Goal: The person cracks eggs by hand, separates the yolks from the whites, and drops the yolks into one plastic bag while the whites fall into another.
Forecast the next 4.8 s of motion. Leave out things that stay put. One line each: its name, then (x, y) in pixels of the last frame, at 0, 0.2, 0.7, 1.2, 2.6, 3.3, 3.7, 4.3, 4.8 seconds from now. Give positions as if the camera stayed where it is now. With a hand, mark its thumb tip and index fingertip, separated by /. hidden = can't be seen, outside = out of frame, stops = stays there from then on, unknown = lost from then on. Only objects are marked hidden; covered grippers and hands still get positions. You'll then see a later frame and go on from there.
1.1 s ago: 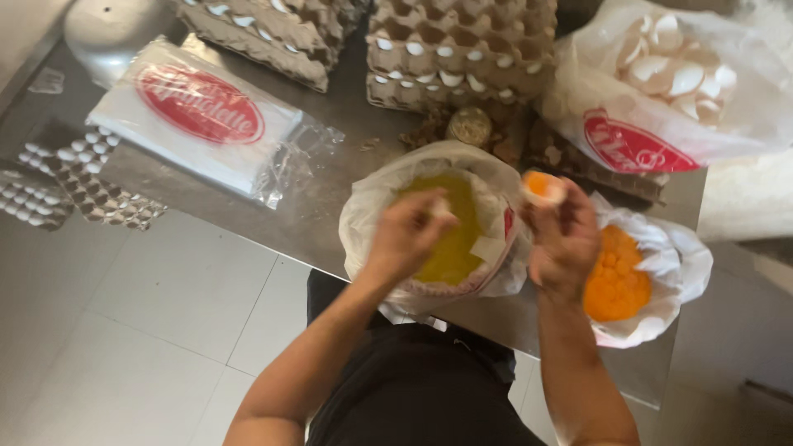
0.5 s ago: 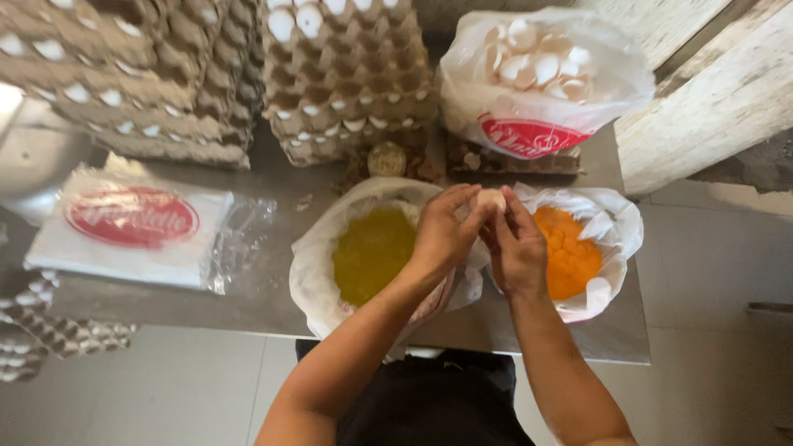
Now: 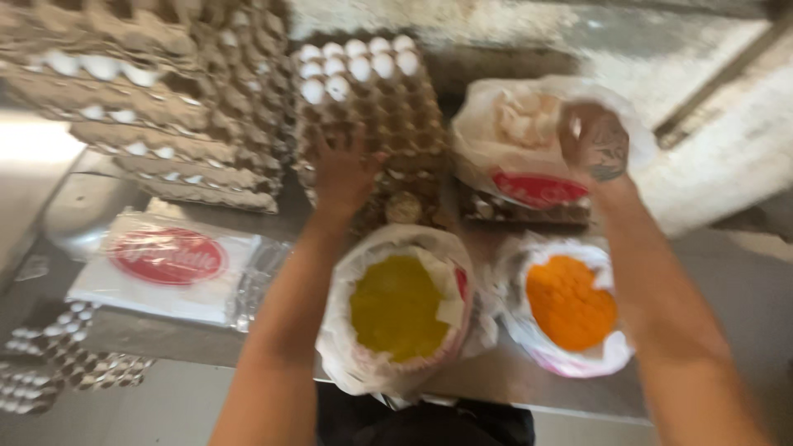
white egg: (337, 88) (337, 88) (345, 83) (432, 187) (427, 265) (428, 265) (422, 267) (418, 273) (412, 273)
left hand: (385, 155)/(361, 123) (389, 154)/(365, 128) (392, 153)/(369, 125) (393, 158)/(376, 125) (428, 272)/(421, 252) (415, 254)/(409, 244) (411, 275)/(402, 249) (413, 273)/(410, 258) (401, 270)/(403, 260)
right hand: (565, 119)/(577, 96) (488, 107)/(498, 79) (353, 91)/(342, 65) (437, 193)/(447, 172) (431, 271)/(432, 253) (438, 283)/(443, 255) (438, 283)/(440, 252) (429, 287)/(433, 258) (441, 285)/(447, 265)

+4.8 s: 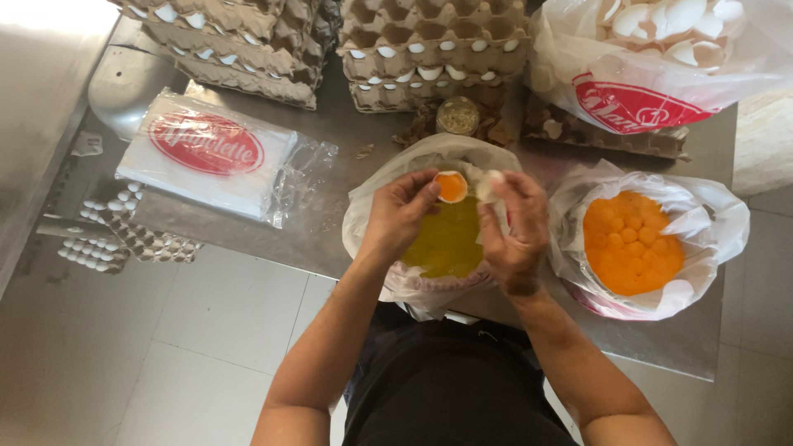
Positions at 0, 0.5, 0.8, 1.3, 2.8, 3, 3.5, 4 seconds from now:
white egg: (452, 187) (445, 175) (450, 179) (503, 189) hidden hidden hidden hidden
white egg: outside outside outside outside outside outside outside (486, 106)
left hand: (438, 185)/(441, 175) (433, 172)/(432, 157) (430, 170)/(439, 163) (489, 174)/(499, 169) (336, 229)/(329, 211) (333, 238)/(317, 218) (328, 229)/(313, 213) (333, 229)/(319, 216)
right hand: (482, 204)/(493, 182) (435, 245)/(490, 184) (434, 246)/(497, 176) (542, 242)/(603, 199) outside outside (438, 1)/outside (476, 120)/(495, 96)

